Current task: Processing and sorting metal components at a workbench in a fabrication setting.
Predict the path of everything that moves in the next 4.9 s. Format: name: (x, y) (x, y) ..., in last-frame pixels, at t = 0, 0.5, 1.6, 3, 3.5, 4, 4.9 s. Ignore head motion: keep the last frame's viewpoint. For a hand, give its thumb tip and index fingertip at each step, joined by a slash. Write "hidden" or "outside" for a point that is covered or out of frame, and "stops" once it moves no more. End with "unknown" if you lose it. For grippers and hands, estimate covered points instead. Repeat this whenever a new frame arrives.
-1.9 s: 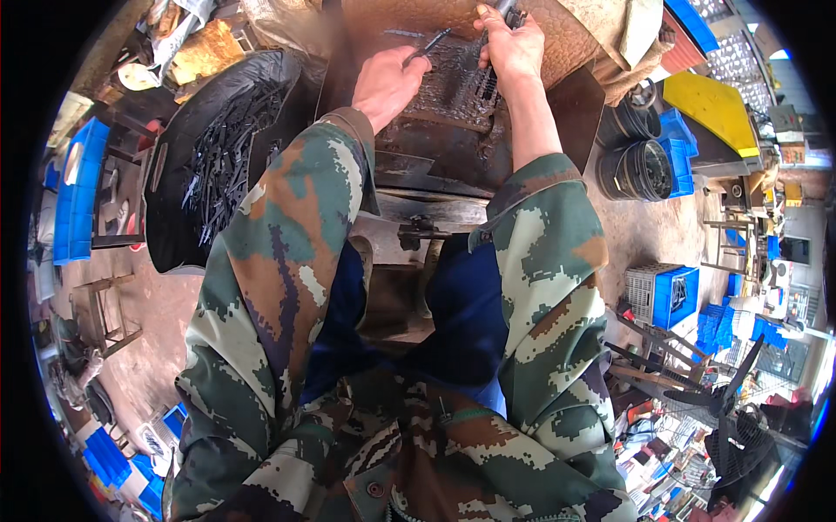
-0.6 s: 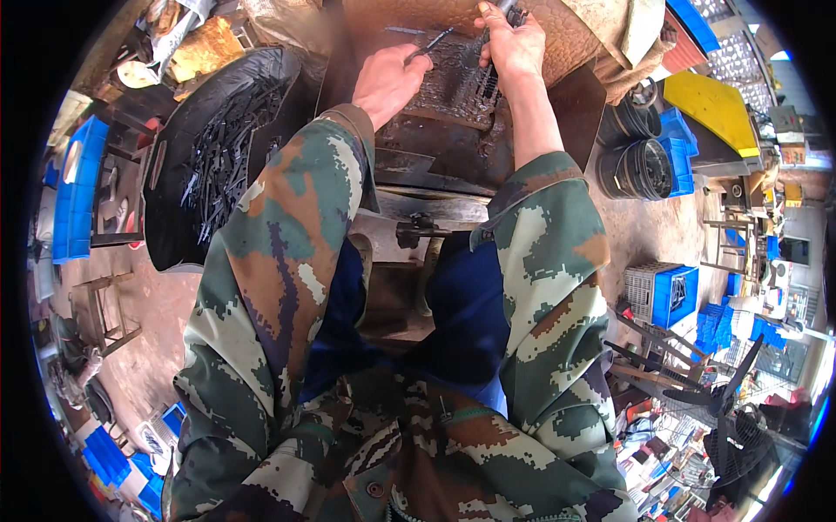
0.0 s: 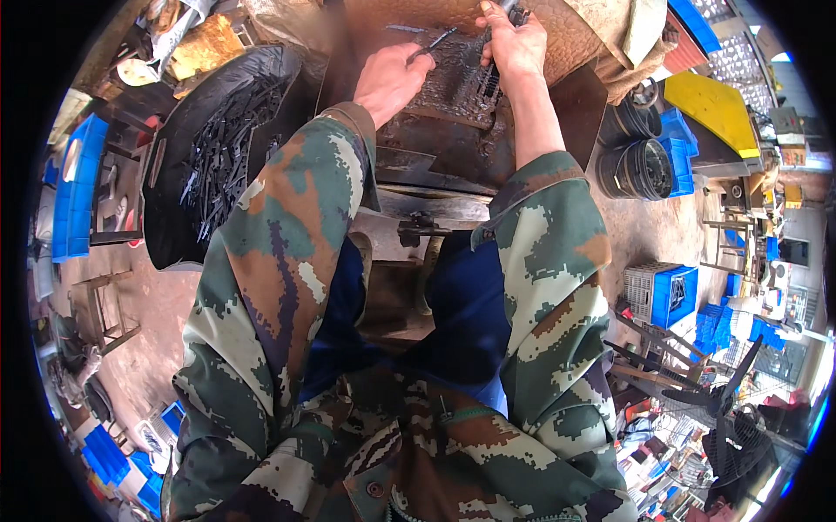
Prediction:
steel lever handle: (507, 5) hidden hidden (484, 204) (466, 231) stops
bundle of black metal plier halves: (492, 77) hidden (490, 77) (485, 177) (487, 187) (545, 117) (543, 120)
dark metal plier half: (431, 46) (429, 46) (424, 47) (425, 48) (428, 91) (472, 53) (433, 80)
dark metal plier half: hidden hidden hidden hidden hidden (501, 60) (504, 94)
left hand: (429, 59)/(424, 57) (427, 62)/(424, 60) (421, 59)/(421, 66) (426, 57)/(417, 52) (415, 98)/(415, 98) (472, 66)/(477, 79) (419, 88)/(421, 85)

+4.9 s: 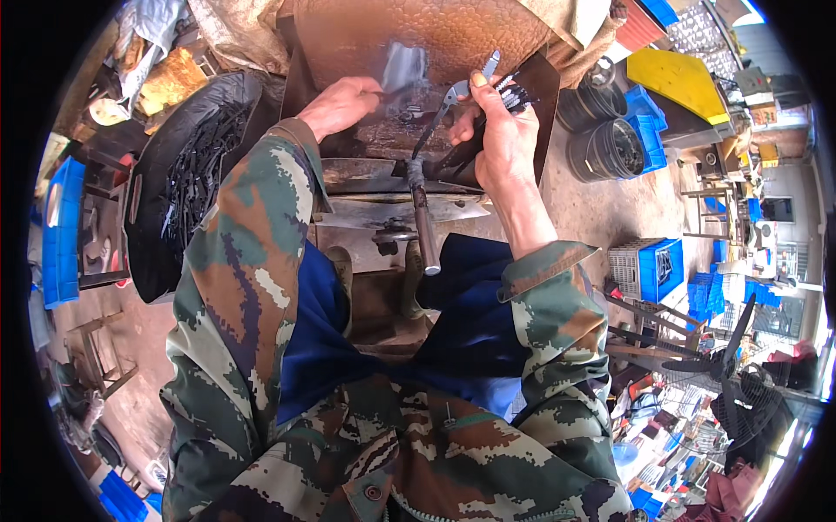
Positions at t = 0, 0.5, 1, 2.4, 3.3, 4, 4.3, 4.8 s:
bundle of black metal plier halves: (496, 115) (483, 129) (488, 108) (494, 77) (535, 94) (535, 88) stops
dark metal plier half: (389, 91) (400, 107) hidden (439, 11) (502, 11) outside stops
dark metal plier half: (455, 95) (456, 99) (469, 70) (465, 26) (505, 38) (509, 15) stops
left hand: (376, 101)/(378, 98) (382, 109)/(396, 103) (464, 90)/(470, 65) outside outside/(494, 21) outside/(484, 1) outside outside/(471, 5)
right hand: (479, 78)/(478, 87) (493, 78)/(484, 84) (489, 60)/(476, 66) (471, 40)/(448, 52) (510, 44)/(486, 67) (498, 33)/(474, 48) (492, 29)/(469, 44) (498, 34)/(474, 49)

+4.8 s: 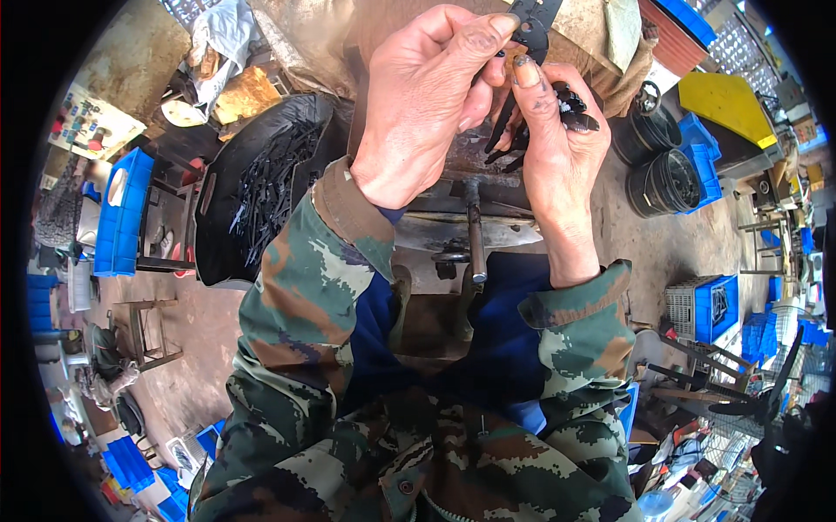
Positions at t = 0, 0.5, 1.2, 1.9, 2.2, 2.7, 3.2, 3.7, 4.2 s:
dark metal plier half: (520, 23) (523, 27) (527, 29) (509, 24) (512, 27) (516, 30) (522, 31) (527, 33) (539, 35)
dark metal plier half: (533, 47) (537, 50) (540, 55) (523, 49) (524, 52) (531, 55) (535, 57) (540, 57) (543, 65)
left hand: (488, 22)/(499, 43) (494, 16)/(494, 47) (501, 20)/(499, 49) (480, 24)/(486, 37) (486, 28)/(490, 42) (491, 26)/(496, 44) (495, 25)/(493, 51) (496, 26)/(492, 54) (511, 39)/(511, 52)
right hand: (522, 67)/(508, 81) (527, 71)/(510, 81) (526, 75)/(510, 81) (507, 69)/(495, 75) (509, 73)/(497, 77) (517, 77)/(503, 78) (522, 80)/(506, 82) (524, 79)/(508, 81) (530, 86)/(510, 86)

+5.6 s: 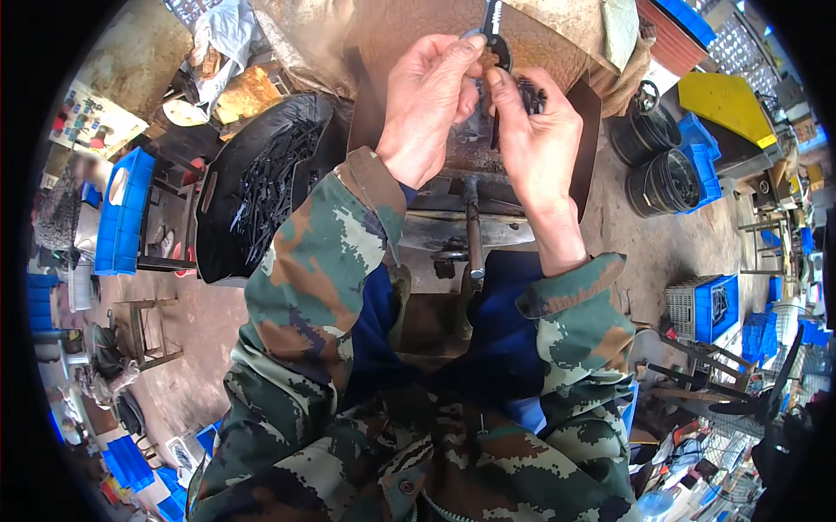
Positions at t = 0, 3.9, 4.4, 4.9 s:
bundle of black metal plier halves: (529, 99) hidden (529, 134) (529, 101)
left hand: (473, 41)/(476, 49) (415, 251)/(423, 253) (388, 216)/(410, 222) (446, 64)/(504, 70)

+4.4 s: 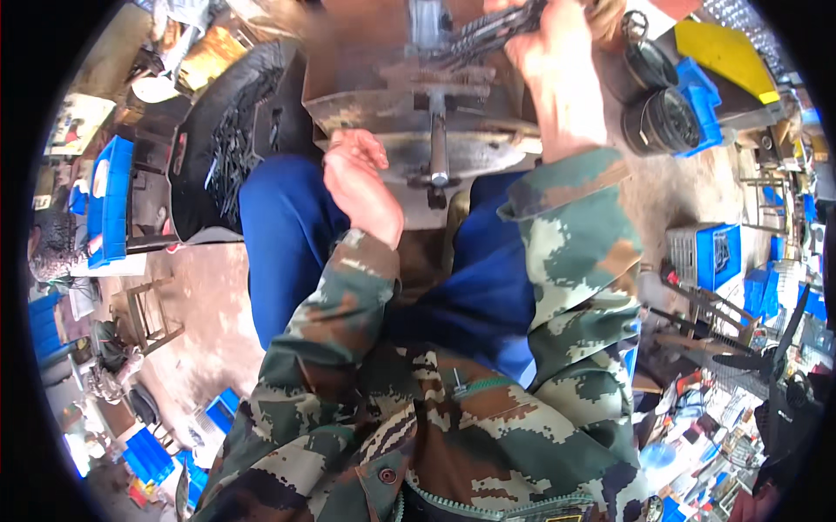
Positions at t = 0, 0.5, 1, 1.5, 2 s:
bundle of black metal plier halves: (490, 33) outside (479, 0) (447, 9) (476, 48)
left hand: (343, 134)/(366, 138) outside outside outside outside
right hand: outside outside (443, 25)/outside (422, 42)/outside (481, 78)/(490, 92)

